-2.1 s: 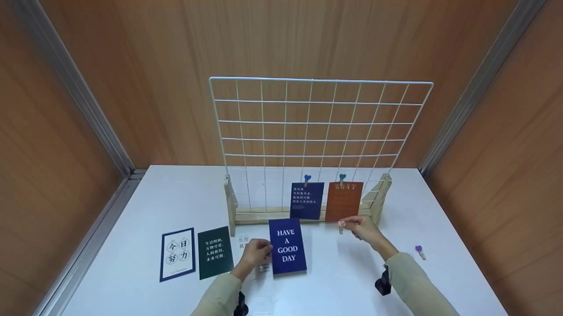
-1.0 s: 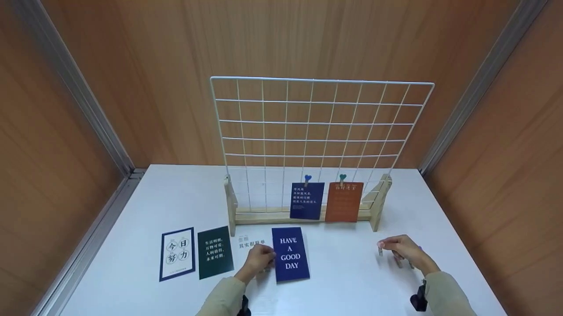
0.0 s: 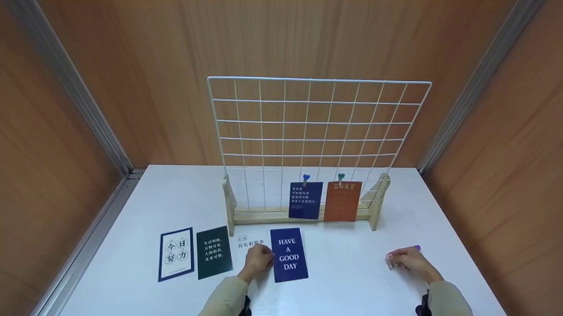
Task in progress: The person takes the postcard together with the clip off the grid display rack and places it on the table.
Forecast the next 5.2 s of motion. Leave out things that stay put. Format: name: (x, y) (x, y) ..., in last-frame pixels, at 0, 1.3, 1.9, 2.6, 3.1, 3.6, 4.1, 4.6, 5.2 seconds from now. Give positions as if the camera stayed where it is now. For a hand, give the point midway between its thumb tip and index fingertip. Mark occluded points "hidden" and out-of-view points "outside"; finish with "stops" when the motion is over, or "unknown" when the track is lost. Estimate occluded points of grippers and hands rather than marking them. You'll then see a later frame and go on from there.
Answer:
left hand: (269, 255) (269, 238) (277, 222) (282, 207) (283, 202) stops
right hand: (384, 257) (377, 234) (349, 210) (323, 192) (311, 185) (304, 178) stops

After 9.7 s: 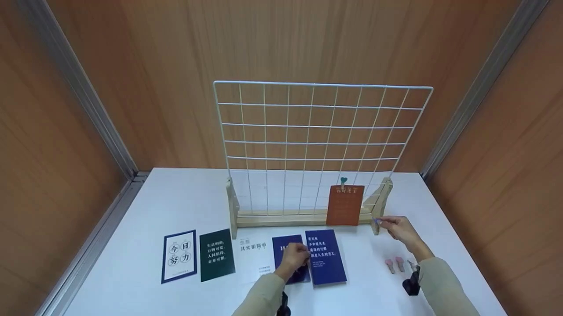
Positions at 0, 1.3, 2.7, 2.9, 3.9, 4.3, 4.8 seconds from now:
blue heart clip: (378, 225) (389, 246) (388, 248) (388, 248) (388, 248) hidden hidden
left hand: (305, 253) (305, 257) (305, 247) (309, 243) (320, 219) (321, 215) (321, 211)
right hand: (373, 222) (386, 243) (385, 235) (380, 226) (356, 190) (351, 186) (345, 183)

